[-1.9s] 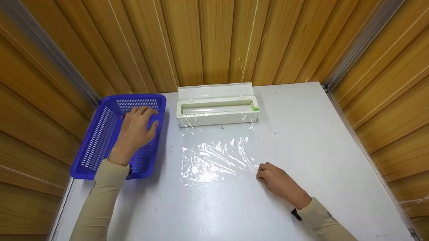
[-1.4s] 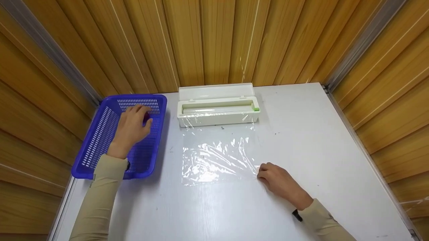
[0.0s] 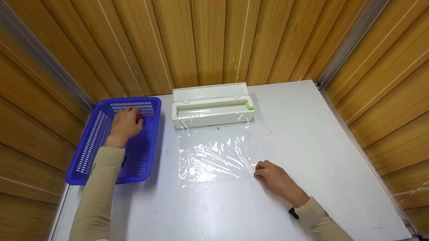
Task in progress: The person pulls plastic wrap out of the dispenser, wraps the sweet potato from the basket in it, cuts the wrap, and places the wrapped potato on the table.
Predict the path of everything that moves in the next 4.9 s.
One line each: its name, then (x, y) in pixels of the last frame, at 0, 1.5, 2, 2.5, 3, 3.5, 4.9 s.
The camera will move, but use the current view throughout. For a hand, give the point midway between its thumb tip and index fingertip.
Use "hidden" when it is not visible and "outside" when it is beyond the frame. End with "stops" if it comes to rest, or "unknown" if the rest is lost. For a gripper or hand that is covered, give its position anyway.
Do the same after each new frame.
left hand: (144, 117) (141, 120) (139, 118) (138, 120) stops

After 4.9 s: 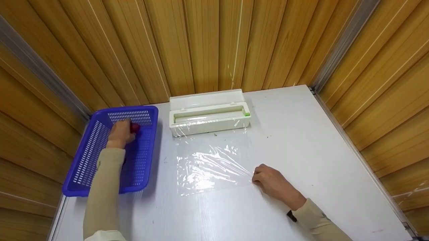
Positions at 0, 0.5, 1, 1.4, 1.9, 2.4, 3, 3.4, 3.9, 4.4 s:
red sweet potato: (130, 128) (129, 129) (126, 130) (125, 129) (127, 128) (128, 128) (130, 127) (135, 126) (142, 125) (149, 125)
left hand: (135, 132) (135, 132) (131, 134) (131, 133) (133, 132) (133, 131) (137, 129) (142, 127) (149, 126) (156, 126)

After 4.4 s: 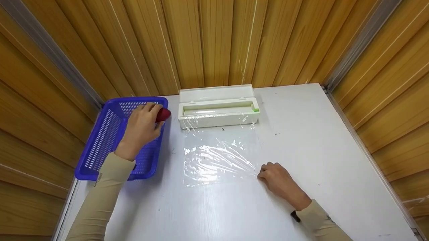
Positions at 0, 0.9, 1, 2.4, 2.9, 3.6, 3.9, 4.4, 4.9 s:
red sweet potato: (159, 115) (170, 118) (172, 118) (186, 120) (191, 121) (196, 123) (198, 123) (202, 126) (204, 128)
left hand: (166, 117) (178, 119) (179, 120) (192, 121) (198, 122) (203, 124) (205, 125) (209, 128) (212, 130)

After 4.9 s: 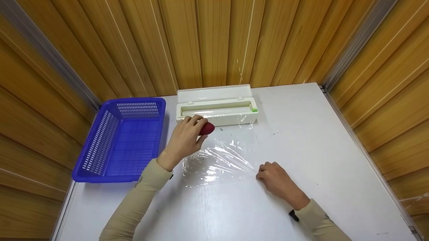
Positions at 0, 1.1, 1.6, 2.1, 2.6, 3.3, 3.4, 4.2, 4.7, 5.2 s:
red sweet potato: (202, 129) (208, 133) (211, 134) (213, 137) (214, 139) (216, 141) (216, 142) (218, 144) (219, 146) (220, 148)
left hand: (210, 130) (216, 134) (218, 136) (220, 138) (222, 140) (224, 142) (224, 143) (226, 146) (228, 147) (230, 149)

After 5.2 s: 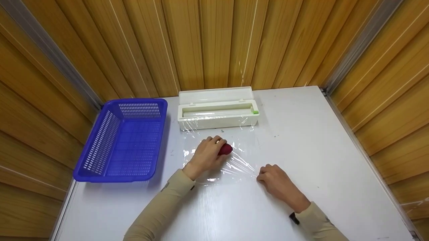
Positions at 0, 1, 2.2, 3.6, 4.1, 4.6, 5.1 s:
left hand: (231, 151) (231, 150) (232, 151) (225, 153) (217, 159) (204, 177) (195, 189)

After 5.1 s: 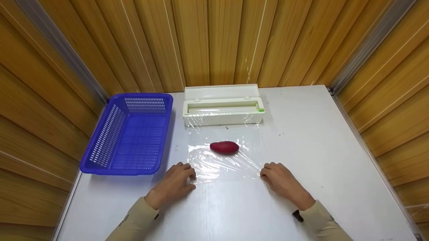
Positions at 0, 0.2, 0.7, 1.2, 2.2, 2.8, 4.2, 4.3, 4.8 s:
clear plastic wrap sheet: (225, 156) (225, 156) (224, 156) (225, 153) (225, 146) (225, 144) (226, 139) stops
left hand: (198, 185) (196, 186) (195, 183) (193, 178) (192, 166) (194, 159) (193, 142) (192, 142) (191, 137)
right hand: (266, 178) (266, 179) (267, 178) (267, 175) (269, 167) (269, 158) (267, 143) (266, 142) (264, 138)

